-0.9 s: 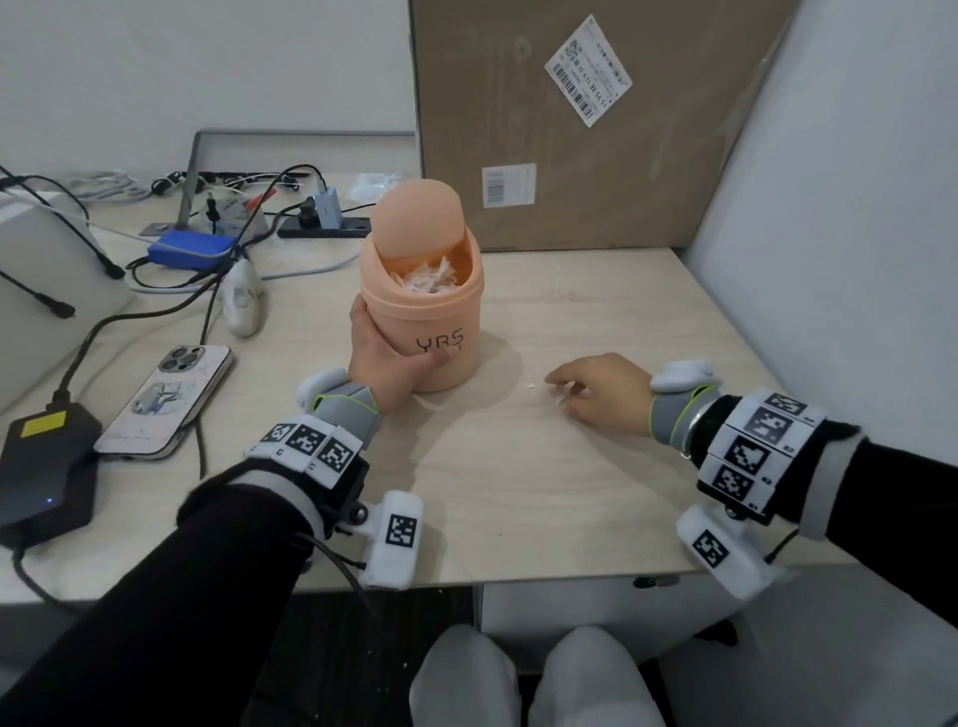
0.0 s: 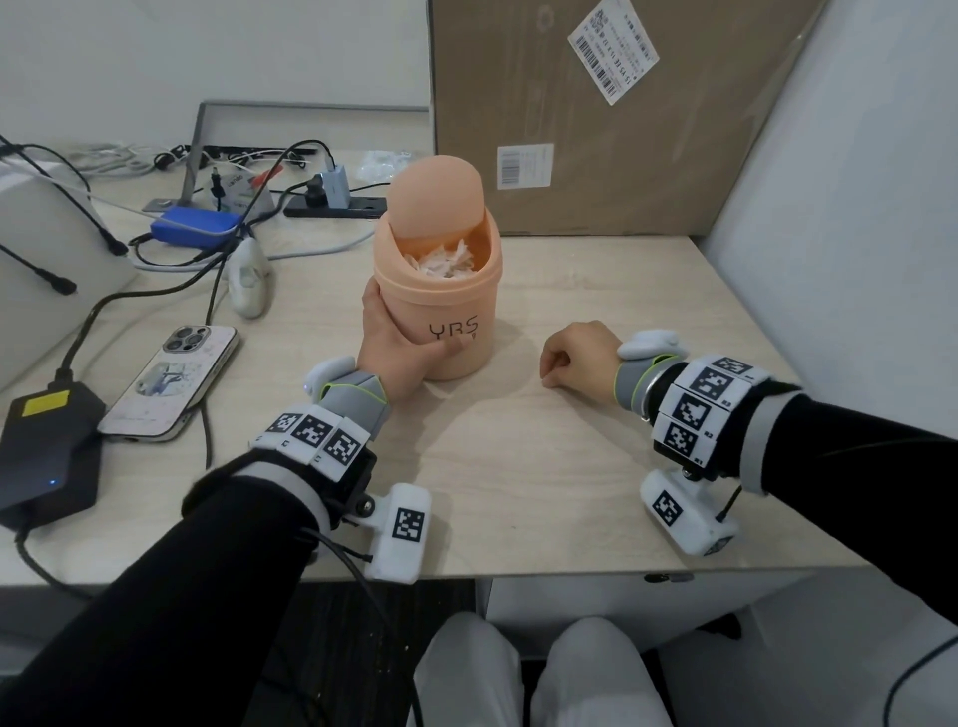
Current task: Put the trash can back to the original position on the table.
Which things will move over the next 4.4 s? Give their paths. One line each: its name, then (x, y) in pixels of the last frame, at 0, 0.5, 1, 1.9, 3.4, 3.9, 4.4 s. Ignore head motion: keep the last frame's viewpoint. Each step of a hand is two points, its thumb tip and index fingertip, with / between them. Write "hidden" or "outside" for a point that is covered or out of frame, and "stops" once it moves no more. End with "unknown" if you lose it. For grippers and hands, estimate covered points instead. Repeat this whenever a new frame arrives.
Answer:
small peach swing-lid trash can: (440, 288) (448, 290) (461, 298) (464, 296) (497, 294) (611, 203) (668, 197)
left hand: (468, 336)/(388, 273) (477, 340)/(398, 275) (487, 350)/(412, 281) (482, 352)/(407, 279) (521, 346)/(448, 273) (639, 244)/(568, 198) (676, 236)/(624, 189)
right hand: (548, 378)/(546, 376) (505, 251)/(503, 251) (476, 266)/(477, 271) (574, 352)/(566, 359) (488, 258)/(519, 288) (698, 157)/(650, 197) (728, 178)/(698, 197)

